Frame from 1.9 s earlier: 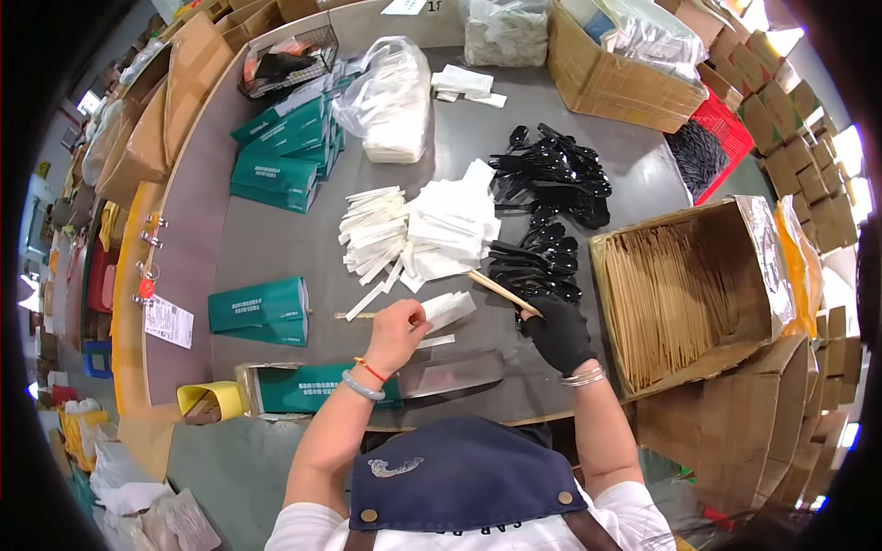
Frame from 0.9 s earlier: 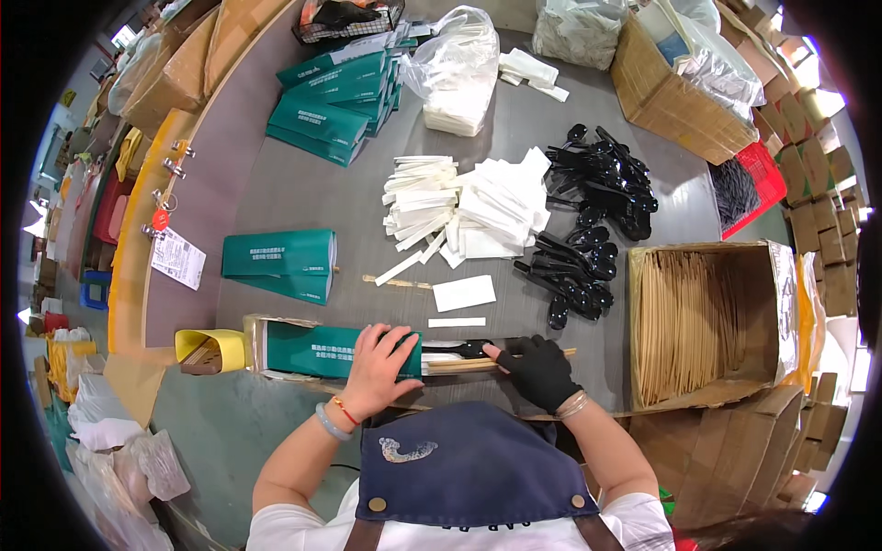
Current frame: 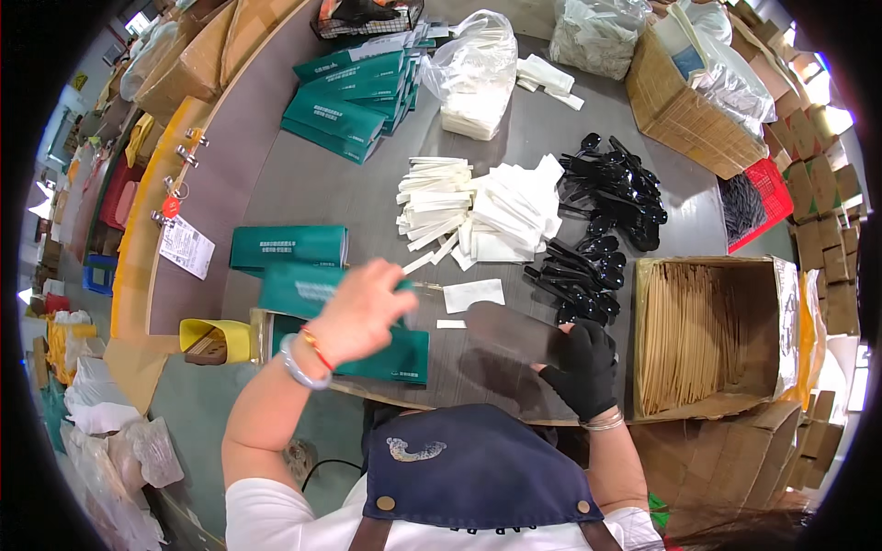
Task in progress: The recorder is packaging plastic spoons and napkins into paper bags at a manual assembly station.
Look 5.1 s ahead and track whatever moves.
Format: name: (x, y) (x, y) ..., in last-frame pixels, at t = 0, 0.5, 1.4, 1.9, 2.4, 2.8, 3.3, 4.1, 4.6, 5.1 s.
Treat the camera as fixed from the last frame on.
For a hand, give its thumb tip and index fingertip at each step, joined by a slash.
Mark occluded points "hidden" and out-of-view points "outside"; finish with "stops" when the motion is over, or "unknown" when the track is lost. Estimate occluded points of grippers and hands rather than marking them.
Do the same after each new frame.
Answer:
metal loading guide: (521, 336) (485, 367) (518, 360) (518, 360) (518, 360) (518, 360) (518, 360) (518, 360) (511, 337) (478, 363)
green paper bag: (324, 292) (291, 275) stops
green paper bag: (364, 355) (340, 349) (345, 350) (345, 350) (345, 350) (345, 350) (343, 351) (370, 351) (299, 265) (284, 260)
green paper bag: hidden hidden hidden hidden hidden hidden hidden hidden (359, 352) (341, 350)
pair of wooden chopsticks: hidden hidden hidden hidden (572, 287) (550, 300) (496, 374) hidden hidden hidden
white napkin with toothpick packet: (474, 295) (474, 295) (472, 295) (474, 295) (473, 363) (471, 370) (462, 376) hidden hidden hidden
left hand: (390, 339)/(416, 319) (430, 362)/(395, 311) (442, 301)/(437, 295) (453, 311)/(445, 301) (448, 369)/(456, 363) (439, 384)/(451, 371) (422, 392)/(430, 350) (456, 377)/(474, 343) (369, 306)/(380, 281) (428, 363)/(392, 310)
right hand: (532, 371)/(554, 335) (506, 393)/(520, 354) (656, 359)/(661, 359) (654, 360)/(659, 360) (603, 318)/(610, 307) (565, 321)/(572, 312) (516, 386)/(509, 363) (467, 380)/(475, 361) (532, 375)/(553, 340) (506, 397)/(520, 356)

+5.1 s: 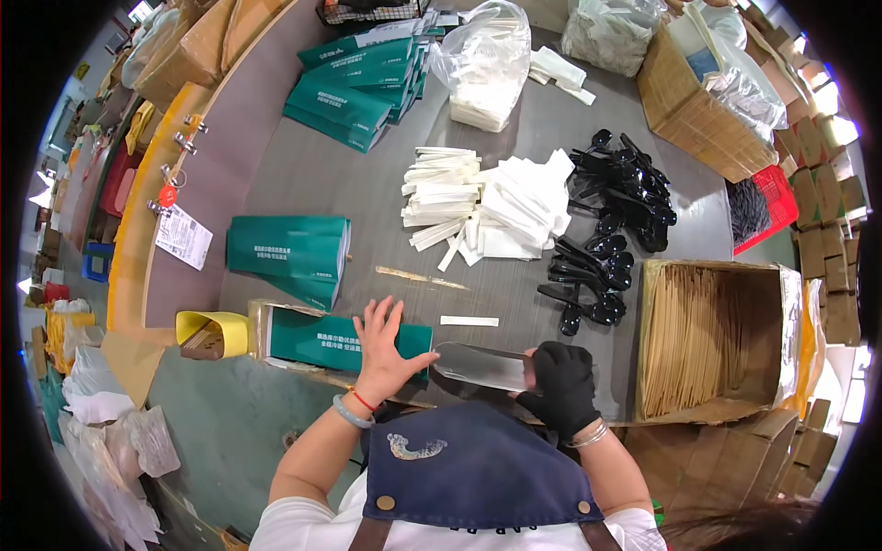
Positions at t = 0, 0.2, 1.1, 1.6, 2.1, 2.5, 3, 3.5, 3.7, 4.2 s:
metal loading guide: (491, 368) (455, 360) (517, 366) stops
green paper bag: (345, 343) (348, 339) (351, 344) (351, 344) (351, 344) (351, 344) (351, 344) (351, 344) (351, 345) (371, 348)
pair of wooden chopsticks: hidden hidden hidden (710, 322) (546, 278) (536, 284) (501, 317) (594, 335) (517, 336) (489, 368)
black plastic spoon: hidden hidden hidden hidden hidden hidden (518, 336) (503, 359) (482, 353) (477, 353)
white napkin with toothpick packet: hidden hidden hidden hidden hidden (492, 306) (494, 359) (486, 367) (465, 363) hidden
left hand: (433, 359)/(398, 303) (435, 353)/(417, 308) (474, 310)/(473, 305) (469, 306)/(478, 289) (473, 310)/(483, 299) (473, 314)/(473, 309) (462, 368)/(476, 350) (449, 388)/(468, 362) (428, 386)/(441, 352) (452, 387)/(467, 341)
right hand: (512, 396)/(528, 356) (460, 387)/(471, 343) (665, 371)/(672, 369) (684, 371)/(691, 368) (581, 314)/(584, 303) (580, 324)/(584, 314) (544, 346)/(550, 338) (552, 348)/(552, 344) (540, 363)/(540, 344) (511, 376)/(509, 360)

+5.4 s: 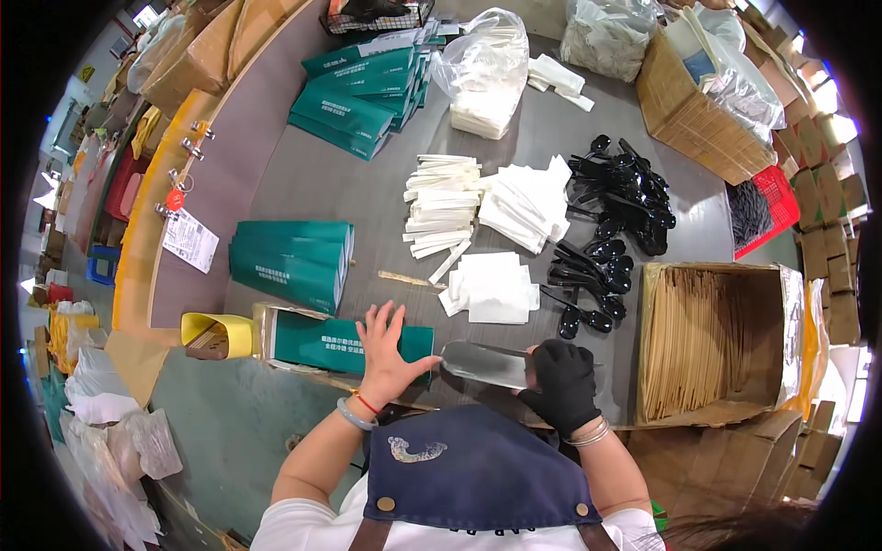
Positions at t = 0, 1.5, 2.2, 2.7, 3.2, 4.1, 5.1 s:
metal loading guide: (496, 365) (530, 367) (530, 367) (530, 367) (495, 363) (493, 366) (510, 361)
green paper bag: (347, 344) (352, 347) (352, 347) (372, 348) (379, 348) (290, 243) (290, 243)
pair of wooden chopsticks: hidden (589, 278) (455, 347) (475, 368) hidden hidden hidden
white napkin with toothpick packet: hidden (498, 306) (481, 369) hidden hidden hidden hidden
left hand: (436, 360)/(401, 307) (477, 322)/(477, 307) (440, 389)/(456, 370) (448, 387)/(458, 343) (458, 373)/(485, 347) (439, 358)/(403, 304) (427, 265)/(424, 264)
right hand: (517, 392)/(531, 353) (610, 330)/(615, 320) (503, 363)/(504, 349) (495, 380)/(485, 356) (488, 375)/(498, 344) (514, 389)/(527, 350) (641, 363)/(659, 350)

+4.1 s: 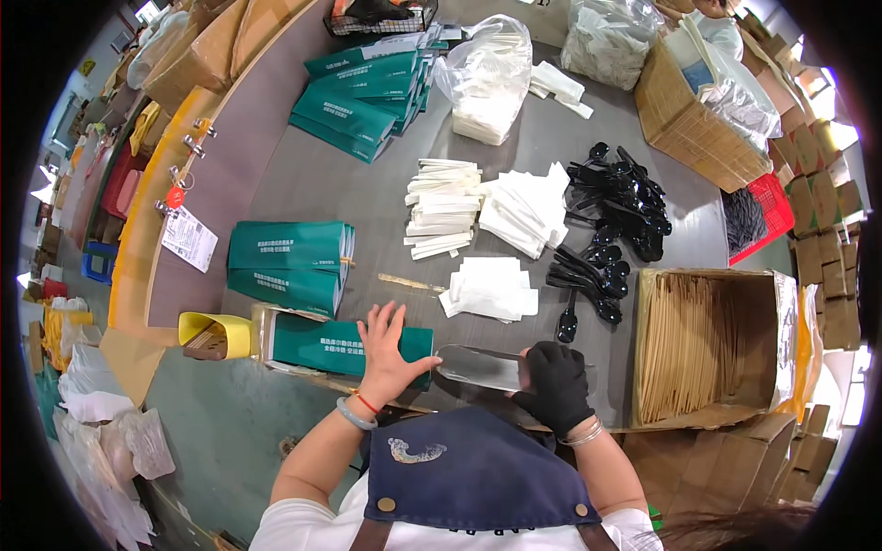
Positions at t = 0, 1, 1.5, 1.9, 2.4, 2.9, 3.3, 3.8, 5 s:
green paper bag: (347, 346) (347, 349) (347, 349) (347, 349) (347, 349) (347, 349) (347, 349) (349, 348) (283, 269)
pair of wooden chopsticks: hidden hidden hidden (653, 319) (557, 257) (564, 264) (444, 363) (474, 370) hidden
white napkin with toothpick packet: hidden hidden hidden (491, 300) (483, 363) (480, 365) (473, 372) (458, 360) hidden
left hand: (436, 362)/(400, 308) (424, 270)/(421, 269) (464, 308)/(469, 296) (463, 312)/(469, 295) (463, 368)/(466, 355) (448, 386)/(460, 372) (438, 392)/(450, 370) (432, 388)/(437, 344) (428, 358)/(404, 313)
right hand: (511, 393)/(523, 354) (636, 367)/(653, 354) (660, 376)/(667, 374) (655, 347)/(657, 344) (581, 285)/(588, 276) (585, 292)/(593, 286) (499, 362)/(498, 351) (509, 378)/(497, 358) (517, 391)/(536, 354)

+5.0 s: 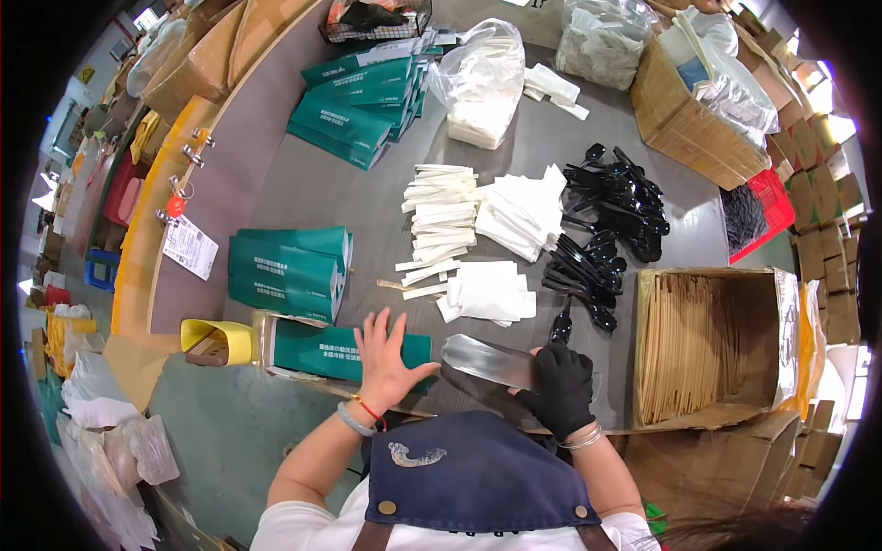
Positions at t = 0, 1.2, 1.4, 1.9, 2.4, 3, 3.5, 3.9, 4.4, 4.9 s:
metal loading guide: (496, 362) (486, 371) (447, 366) (487, 374) stops
green paper bag: (347, 351) (346, 350) (347, 350) (350, 355) (350, 355) (350, 355) (350, 355) (347, 353) (376, 358) (377, 357)
pair of wooden chopsticks: hidden hidden hidden hidden hidden (569, 258) (464, 365) (484, 378) (479, 382) hidden
white napkin with toothpick packet: hidden hidden hidden hidden (495, 301) (480, 375) (475, 379) (455, 378) hidden hidden
left hand: (428, 362)/(404, 317) (435, 367)/(403, 318) (434, 373)/(405, 322) (412, 294)/(411, 292) (471, 312)/(476, 298) (453, 385)/(462, 368) (437, 408)/(451, 385) (422, 394)/(429, 353) (450, 393)/(465, 352) (451, 381)/(472, 366)
right hand: (516, 394)/(535, 356) (508, 399)/(524, 359) (453, 392)/(465, 351) (657, 374)/(667, 369) (661, 377)/(669, 373) (582, 288)/(588, 282) (508, 369)/(510, 357) (518, 392)/(509, 367) (488, 387)/(491, 380) (483, 388)/(498, 359)

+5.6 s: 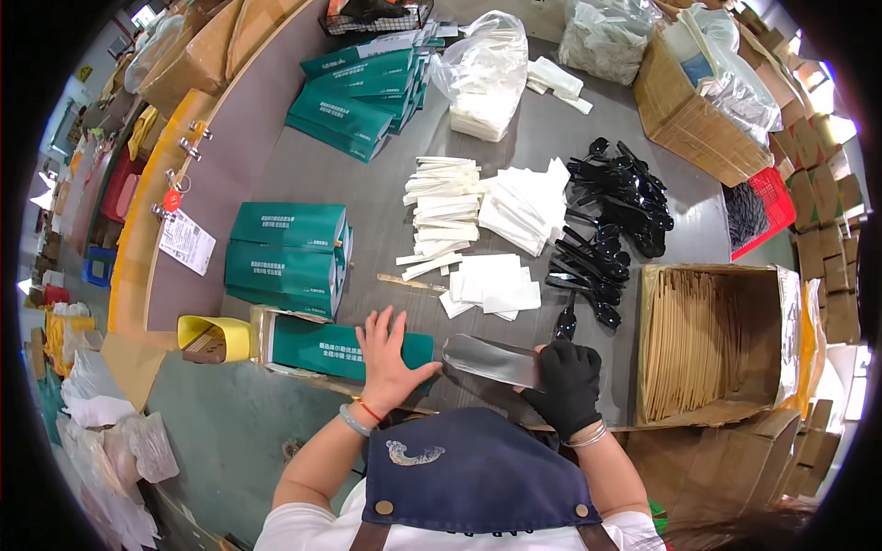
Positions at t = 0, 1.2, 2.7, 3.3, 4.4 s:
pair of wooden chopsticks: hidden hidden (495, 343) (464, 355) hidden
left hand: (433, 364)/(403, 315) (454, 291)/(452, 288) (459, 392)/(472, 374) (438, 396)/(452, 376) (440, 377)/(458, 366)
right hand: (520, 391)/(539, 354) (665, 376)/(668, 376) (548, 348)/(549, 334) (505, 370)/(504, 353) (502, 392)/(517, 351)

